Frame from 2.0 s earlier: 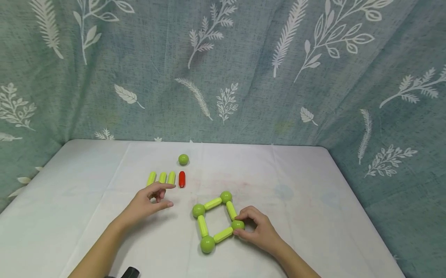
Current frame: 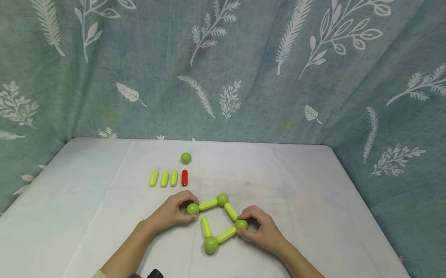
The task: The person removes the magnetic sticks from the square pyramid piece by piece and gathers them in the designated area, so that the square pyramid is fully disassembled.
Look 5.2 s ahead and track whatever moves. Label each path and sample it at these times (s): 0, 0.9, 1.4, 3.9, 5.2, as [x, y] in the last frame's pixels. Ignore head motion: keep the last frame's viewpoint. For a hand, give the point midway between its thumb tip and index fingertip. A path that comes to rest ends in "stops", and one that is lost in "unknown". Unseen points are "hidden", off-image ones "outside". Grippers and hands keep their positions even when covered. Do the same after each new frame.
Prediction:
green magnetic ball: [193, 209] [186, 194] [175, 171] [172, 160] [172, 160]
lime green magnetic stick: [208, 205] [209, 207] [209, 207] [210, 207] [191, 207]
left hand: [190, 211] [183, 194] [169, 170] [209, 201] [193, 208]

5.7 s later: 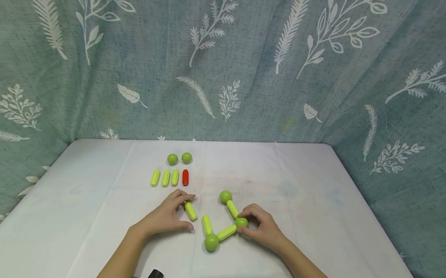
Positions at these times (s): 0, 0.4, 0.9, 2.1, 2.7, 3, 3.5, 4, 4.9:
lime green magnetic stick: [190, 211] [190, 210] [186, 205] [183, 199] stops
lime green magnetic stick: [207, 225] [207, 225] [207, 225] [207, 225] [207, 225] [207, 225] [205, 231] [203, 227] [183, 202]
left hand: [187, 211] [188, 211] [182, 205] [180, 200] [181, 200] [197, 216] [203, 235] [203, 232] [180, 199]

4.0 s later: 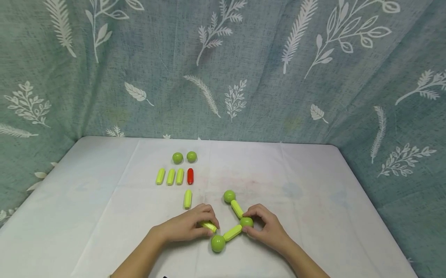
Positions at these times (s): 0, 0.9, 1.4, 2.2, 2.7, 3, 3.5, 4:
green magnetic ball: [229, 196] [229, 196] [229, 196] [229, 196] [229, 196] [229, 197] [222, 204] [219, 204]
green magnetic ball: [218, 243] [218, 243] [218, 243] [218, 243] [218, 243] [219, 246] [225, 254] [225, 255]
lime green magnetic stick: [208, 226] [188, 201] [177, 197] stops
left hand: [208, 231] [186, 198] [174, 197] [172, 196] [186, 196] [206, 201] [219, 203] [216, 203]

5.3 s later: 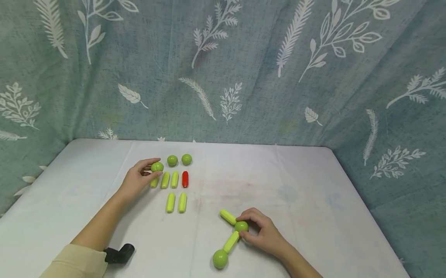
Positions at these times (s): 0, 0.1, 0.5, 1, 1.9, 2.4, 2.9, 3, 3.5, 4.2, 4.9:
green magnetic ball: [220, 259] [220, 259] [220, 259] [220, 259] [220, 259] [220, 259] [211, 249] [211, 247] [209, 245] [206, 242] [179, 204]
left hand: [153, 165] [150, 162] [152, 159] [151, 157] [142, 164] [161, 197] [191, 226] [196, 232] [208, 247] [203, 245] [174, 202]

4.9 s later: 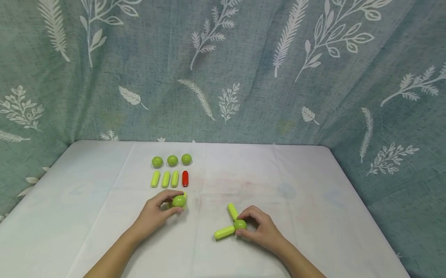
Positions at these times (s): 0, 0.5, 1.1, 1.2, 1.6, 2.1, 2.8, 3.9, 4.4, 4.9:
green magnetic ball: [179, 202] [141, 177] [142, 162] stops
left hand: [174, 201] [136, 174] [137, 161] [137, 161] [136, 161] [128, 173] [153, 200] [215, 231] [220, 234] [212, 230]

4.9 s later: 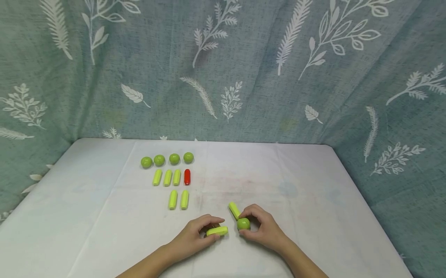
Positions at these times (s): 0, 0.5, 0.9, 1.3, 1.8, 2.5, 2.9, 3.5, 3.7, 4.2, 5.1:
lime green magnetic stick: [217, 232] [199, 230] [187, 225] [169, 215] [161, 200] stops
lime green magnetic stick: [235, 210] [235, 210] [235, 210] [235, 210] [235, 210] [235, 210] [231, 213] [223, 221] [224, 221] [223, 227] [180, 214]
left hand: [214, 229] [196, 222] [183, 221] [166, 216] [157, 199] [156, 197] [164, 200] [217, 219] [220, 222] [218, 228] [177, 211]

